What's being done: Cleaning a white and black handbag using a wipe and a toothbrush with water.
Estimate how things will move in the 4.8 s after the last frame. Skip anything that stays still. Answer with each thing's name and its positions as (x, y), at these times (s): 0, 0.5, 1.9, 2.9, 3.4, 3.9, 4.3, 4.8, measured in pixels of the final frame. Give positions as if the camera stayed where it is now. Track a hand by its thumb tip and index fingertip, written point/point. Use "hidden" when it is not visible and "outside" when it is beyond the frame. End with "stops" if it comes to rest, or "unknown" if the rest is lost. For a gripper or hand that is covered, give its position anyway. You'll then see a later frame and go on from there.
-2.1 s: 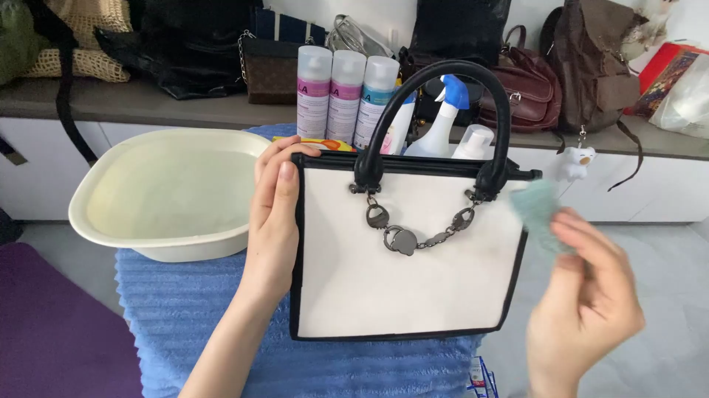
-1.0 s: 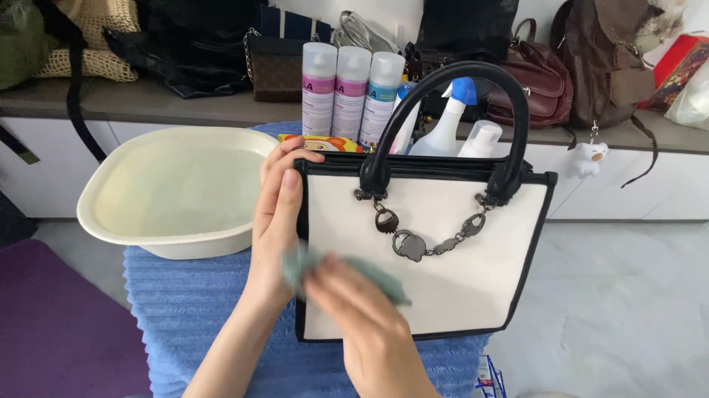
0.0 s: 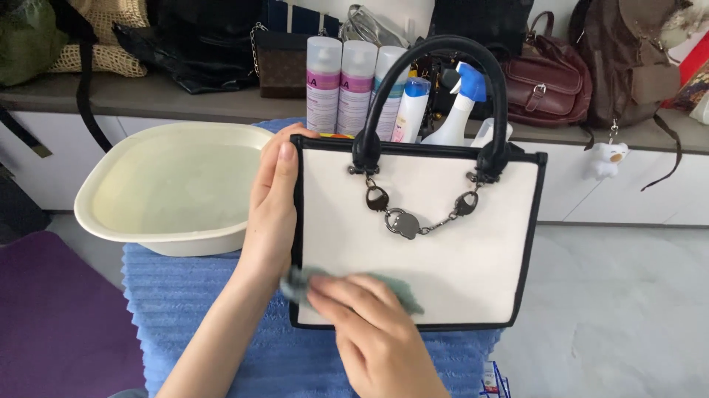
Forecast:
white and black handbag: (414, 234) (413, 234) (413, 242) (469, 241) (390, 233) (386, 227) stops
green wipe cloth: (352, 290) (348, 297) (345, 347) (408, 321) (437, 309) (389, 309) (404, 292) (410, 305)
left hand: (285, 148)/(313, 139) (284, 147)/(315, 142) (282, 156)/(314, 148) (326, 138)/(325, 162) (346, 106)/(348, 125) (329, 141)/(326, 141) (320, 123)/(333, 128) (318, 131)/(334, 125)
right hand: (335, 315)/(307, 291) (337, 322)/(307, 309) (332, 397)/(311, 393) (596, 319)/(595, 267) (415, 340)/(432, 306) (393, 339)/(382, 313) (404, 325)/(404, 296) (420, 348)/(396, 318)

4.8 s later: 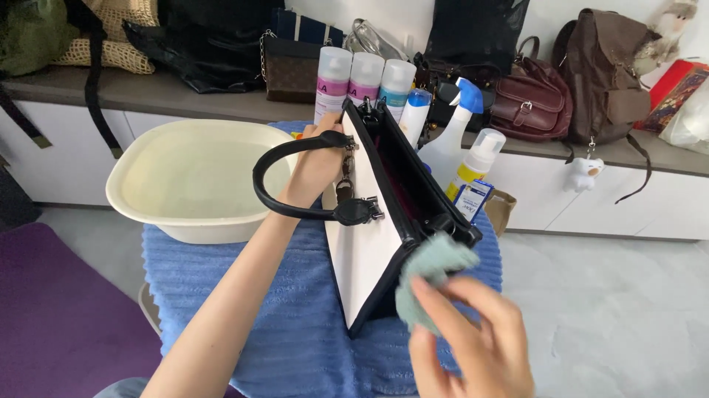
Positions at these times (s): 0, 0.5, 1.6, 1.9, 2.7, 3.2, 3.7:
white and black handbag: (390, 221) (392, 221) (401, 216) (366, 233) (381, 264) (377, 262) (371, 262)
green wipe cloth: (430, 274) (336, 322) (425, 340) (410, 313) (464, 206) (369, 217) (431, 181)
left hand: (333, 132)/(347, 127) (341, 156)/(339, 121) (398, 277)/(373, 220) (303, 239)/(307, 257) (287, 251)/(293, 243) (283, 248)/(292, 249) (282, 249)/(291, 258)
right hand: (436, 311)/(420, 283) (370, 342)/(339, 333) (439, 309)/(421, 299) (435, 308)/(415, 285) (479, 226)/(484, 198) (446, 244)/(410, 227) (491, 200)/(457, 179)

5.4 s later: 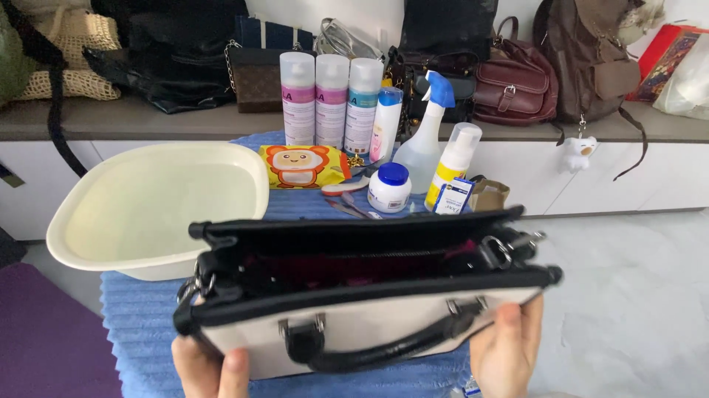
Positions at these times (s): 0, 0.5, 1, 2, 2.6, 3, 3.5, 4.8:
white and black handbag: (371, 298) (364, 294) (360, 291) (338, 267) (410, 252) (445, 268) (390, 248) (361, 260)
purple toothbrush: (354, 208) (354, 208) (395, 208) (492, 208) (529, 201) (588, 202) (476, 199) (246, 187)

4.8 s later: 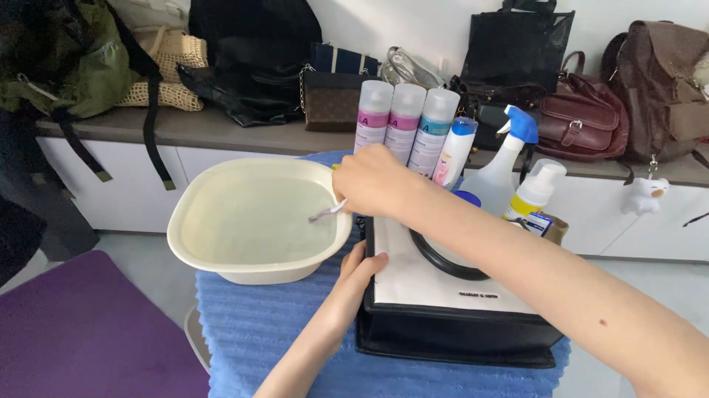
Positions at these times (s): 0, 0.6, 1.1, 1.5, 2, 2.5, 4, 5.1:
white and black handbag: (454, 290) (456, 289) (459, 289) (465, 283) (478, 279) (477, 256) (489, 269) (490, 270)
purple toothbrush: (338, 207) (350, 207) (355, 213) (510, 196) (600, 246) (644, 253) (422, 271) (437, 248)
left hand: (380, 254)/(376, 237) (381, 258)/(389, 243) (385, 258)/(394, 239) (387, 248)/(370, 240) (404, 249)/(392, 215) (407, 257)/(398, 215) (380, 259)/(387, 267) (380, 262)/(381, 273)
right hand: (345, 208)/(343, 203) (368, 199)/(346, 194) (385, 204)/(353, 194) (530, 221)/(515, 227) (568, 276)/(575, 282) (565, 267)/(601, 280) (447, 315)/(438, 279) (457, 303)/(443, 266)

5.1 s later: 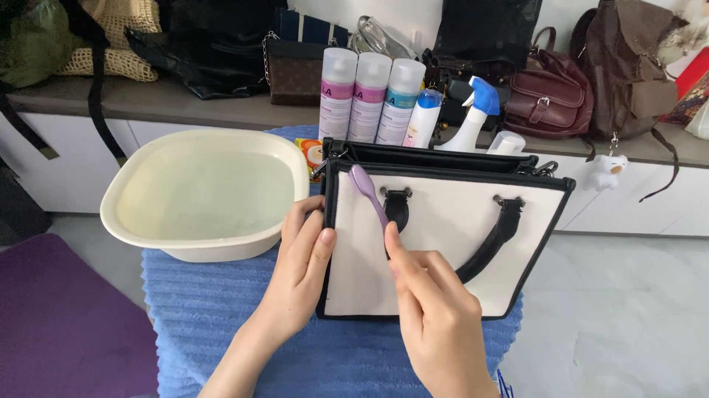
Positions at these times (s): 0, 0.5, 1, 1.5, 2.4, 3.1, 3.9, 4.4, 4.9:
purple toothbrush: (382, 216) (375, 222) (367, 239) (388, 226) (380, 248) (374, 264) (388, 261) (386, 272) (380, 281)
left hand: (326, 231)/(331, 244) (326, 232)/(334, 243) (326, 231)/(335, 241) (326, 231)/(333, 243) (326, 231)/(329, 234) (325, 226)/(331, 211) stops
right hand: (403, 271)/(387, 234) (402, 274)/(387, 237) (395, 286)/(380, 249) (405, 283)/(393, 247) (401, 296)/(391, 258) (408, 298)/(385, 266) (420, 293)/(400, 271) (417, 303)/(400, 281) (415, 305)/(394, 281)

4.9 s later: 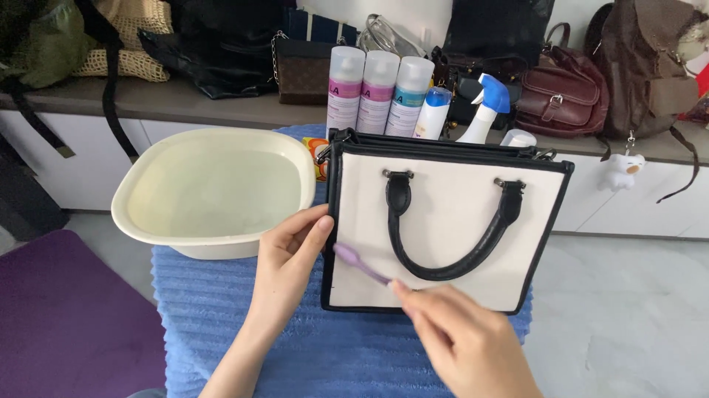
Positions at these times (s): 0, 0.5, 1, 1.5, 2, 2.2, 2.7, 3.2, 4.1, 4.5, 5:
purple toothbrush: (384, 280) (400, 230) (380, 246) (377, 267) (388, 289) (395, 271) (374, 305) (370, 315) (382, 287) (401, 270) (382, 285)
right hand: (419, 304)/(398, 280) (424, 279)/(410, 250) (407, 290)/(394, 257) (408, 303)/(390, 272) (425, 302)/(404, 291) (428, 292)/(408, 280) (411, 317)/(390, 309) (409, 320)/(387, 314) (418, 301)/(397, 295) (424, 301)/(412, 287) (417, 320)/(395, 293)

